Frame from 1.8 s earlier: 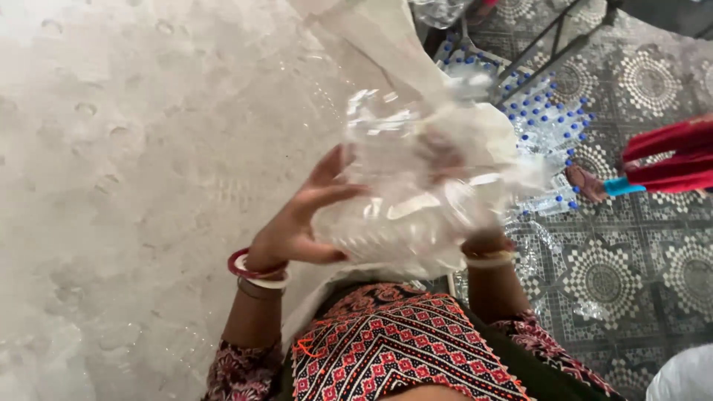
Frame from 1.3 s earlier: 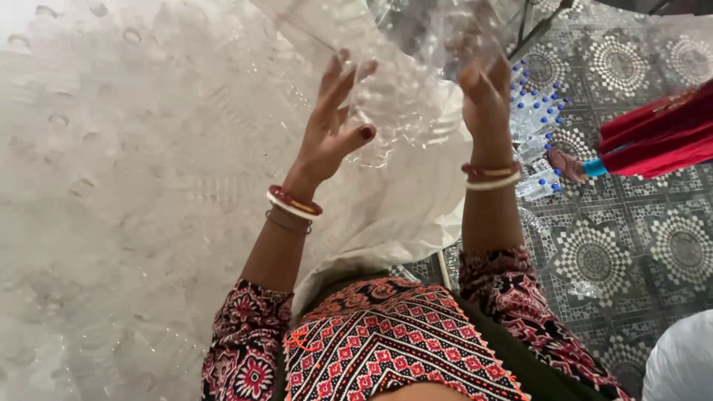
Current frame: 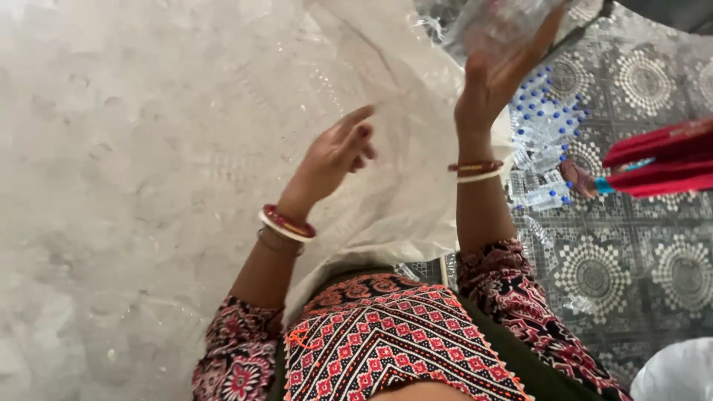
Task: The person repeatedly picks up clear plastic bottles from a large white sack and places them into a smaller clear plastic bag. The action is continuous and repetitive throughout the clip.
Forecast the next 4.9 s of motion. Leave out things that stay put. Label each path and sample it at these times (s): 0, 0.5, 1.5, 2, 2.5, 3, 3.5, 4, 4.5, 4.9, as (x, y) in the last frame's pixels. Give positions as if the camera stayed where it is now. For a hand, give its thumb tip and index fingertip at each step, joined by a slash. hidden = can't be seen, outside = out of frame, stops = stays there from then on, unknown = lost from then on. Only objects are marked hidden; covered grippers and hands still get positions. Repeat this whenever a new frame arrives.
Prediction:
bunch of clear plastic bottles: (507, 28) outside outside hidden hidden hidden hidden hidden hidden hidden
bunch of clear plastic bottles: hidden hidden (320, 119) (331, 152) (471, 90) (463, 50) (487, 21) (528, 12) hidden hidden
bunch of clear plastic bottles: hidden hidden hidden hidden hidden hidden hidden hidden (283, 176) (237, 151)
left hand: (363, 126)/(368, 107) (206, 172)/(155, 157) (265, 149)/(245, 152) (253, 167)/(252, 162) (411, 128)/(385, 49) (475, 68)/outside (288, 107)/(253, 83) (298, 235)/(266, 216) (280, 236)/(274, 229) (245, 163)/(199, 152)
right hand: (476, 52)/(550, 9) (278, 94)/(260, 78) (402, 111)/(385, 106) (375, 177)/(370, 149) (495, 134)/(488, 71) (492, 55)/(515, 18) (434, 34)/(468, 16) (325, 114)/(358, 129) (261, 128)/(261, 116) (238, 132)/(235, 127)

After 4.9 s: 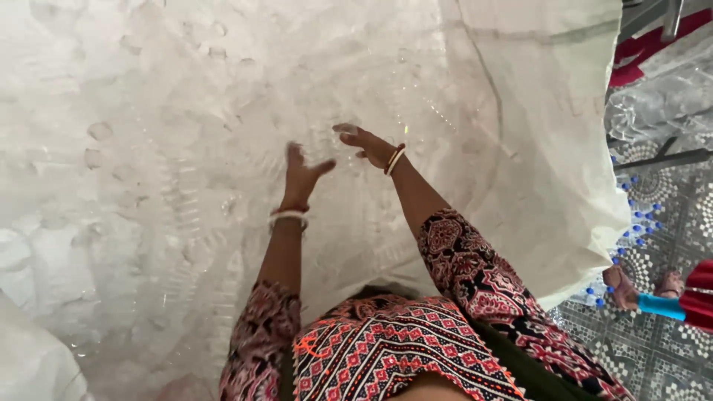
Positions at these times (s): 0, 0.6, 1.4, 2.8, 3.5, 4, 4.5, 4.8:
bunch of clear plastic bottles: (329, 150) (471, 143) (645, 116) hidden hidden hidden hidden hidden
bunch of clear plastic bottles: hidden hidden hidden hidden (392, 200) (437, 188) (623, 158) (576, 142)
left hand: (332, 164)/(294, 140) (419, 229)/(437, 155) (606, 181)/(631, 103) (278, 197)/(269, 175) (370, 195)/(370, 212) (368, 191)/(366, 197) (544, 217)/(578, 160) (535, 218)/(562, 159)
right hand: (341, 135)/(333, 128) (508, 177)/(498, 146) (638, 117)/(665, 81) (351, 198)/(371, 171) (417, 216)/(416, 199) (473, 225)/(475, 179) (678, 175)/(665, 111) (645, 114)/(657, 73)

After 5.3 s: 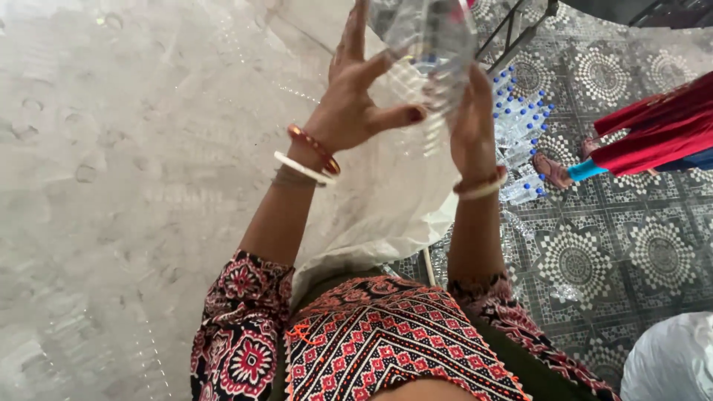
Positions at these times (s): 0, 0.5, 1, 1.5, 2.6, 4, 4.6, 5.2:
large white sack: (200, 178) (200, 178) (200, 178) (200, 178) (200, 178) (200, 178) (200, 178) (181, 205)
bunch of clear plastic bottles: (429, 56) (432, 30) (435, 1) (435, 1) hidden hidden hidden hidden
bunch of clear plastic bottles: hidden hidden hidden hidden (278, 221) (386, 43) hidden hidden
bunch of clear plastic bottles: hidden hidden hidden hidden (341, 221) (550, 122) (393, 36) (352, 23)
left hand: (425, 118)/(419, 52) (279, 119)/(246, 96) (162, 171)/(115, 187) (119, 161)/(105, 188) (286, 244)/(288, 236) (393, 98)/(350, 41) (268, 327)/(274, 316) (240, 375)/(239, 366)
right hand: (474, 90)/(464, 50) (398, 36)/(455, 2) (302, 112)/(300, 84) (305, 121)/(309, 83) (338, 197)/(331, 203) (435, 141)/(458, 118) (376, 91)/(360, 76) (322, 292)/(315, 277)

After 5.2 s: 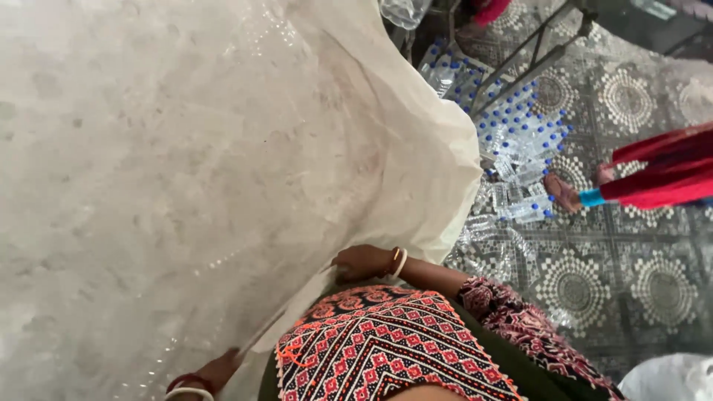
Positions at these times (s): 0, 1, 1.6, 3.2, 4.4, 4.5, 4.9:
large white sack: (212, 178) (194, 217) (223, 169) stops
bunch of clear plastic bottles: hidden hidden (277, 145) (473, 144) (559, 75) (491, 18) (491, 18)
left hand: (246, 353)/(244, 344) (306, 275)/(297, 283) (247, 210)/(177, 195) (402, 212)/(411, 152) (453, 184)/(487, 184) (404, 154)/(423, 128) (218, 181)/(173, 176)
right hand: (339, 282)/(332, 266) (410, 233)/(410, 222) (289, 143)/(305, 106) (467, 102)/(471, 88) (490, 149)/(584, 82) (462, 119)/(551, 80) (396, 69)/(430, 48)

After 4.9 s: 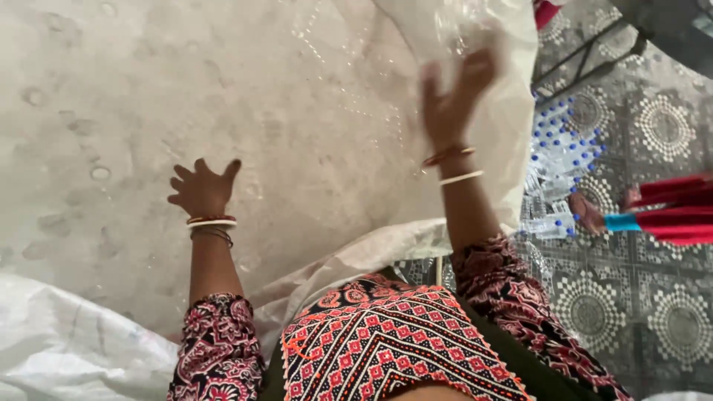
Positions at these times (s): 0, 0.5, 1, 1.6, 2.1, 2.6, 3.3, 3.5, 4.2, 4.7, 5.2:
bunch of clear plastic bottles: hidden hidden (368, 130) (361, 84) (394, 81) (605, 64) (588, 78) (645, 107) (524, 23) hidden hidden
bunch of clear plastic bottles: hidden hidden (303, 142) (297, 128) (330, 130) (514, 96) (444, 75) (394, 89) (324, 122) (443, 124) (474, 114)
clear plastic bottle: hidden hidden hidden hidden hidden hidden hidden hidden (421, 69) (614, 39) hidden
left hand: (240, 165)/(198, 156) (241, 208)/(196, 175) (323, 168)/(309, 140) (317, 170)/(305, 140) (338, 183)/(326, 128) (494, 167)/(519, 64) (426, 96)/(436, 39) (392, 119)/(388, 59) (323, 138)/(308, 91) (431, 221)/(446, 132) (465, 178)/(498, 158)
right hand: (426, 66)/(462, 47) (344, 141)/(342, 117) (390, 157)/(375, 135) (369, 105)/(368, 88) (394, 141)/(395, 108) (578, 130)/(617, 43) (602, 117)/(584, 86) (613, 119)/(607, 101) (404, 88)/(433, 53) (539, 88)/(625, 67) (549, 157)/(521, 96)

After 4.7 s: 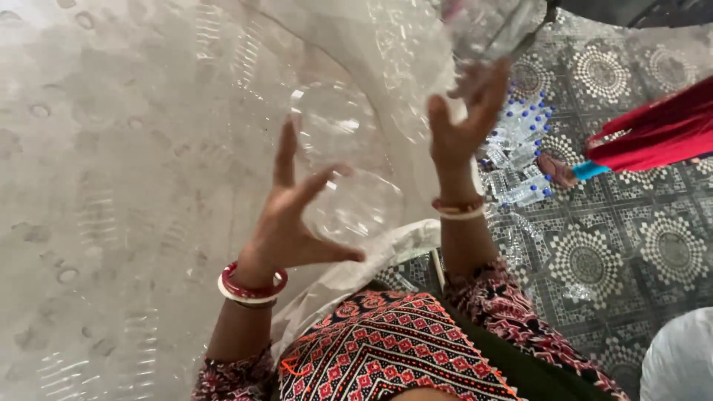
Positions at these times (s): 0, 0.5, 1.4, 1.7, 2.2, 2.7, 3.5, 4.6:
large white sack: (212, 189) (212, 189) (212, 189) (212, 189) (212, 189) (126, 151) (159, 149) (159, 149)
bunch of clear plastic bottles: (345, 162) (380, 138) (419, 81) (420, 103) hidden hidden hidden hidden
clear plastic bottle: hidden hidden hidden hidden (280, 189) (224, 197) (229, 182) (322, 136)
left hand: (364, 254)/(348, 169) (394, 199)/(416, 173) (441, 136)/(466, 122) (404, 197)/(425, 193) (308, 221)/(243, 180) (254, 225)/(183, 191) (259, 212)/(186, 178) (347, 189)/(275, 125)
right hand: (437, 96)/(503, 61) (457, 162)/(420, 110) (472, 141)/(512, 59) (430, 207)/(457, 140) (361, 87)/(375, 51) (276, 43)/(249, 28) (378, 62)/(416, 11) (367, 120)/(374, 99)

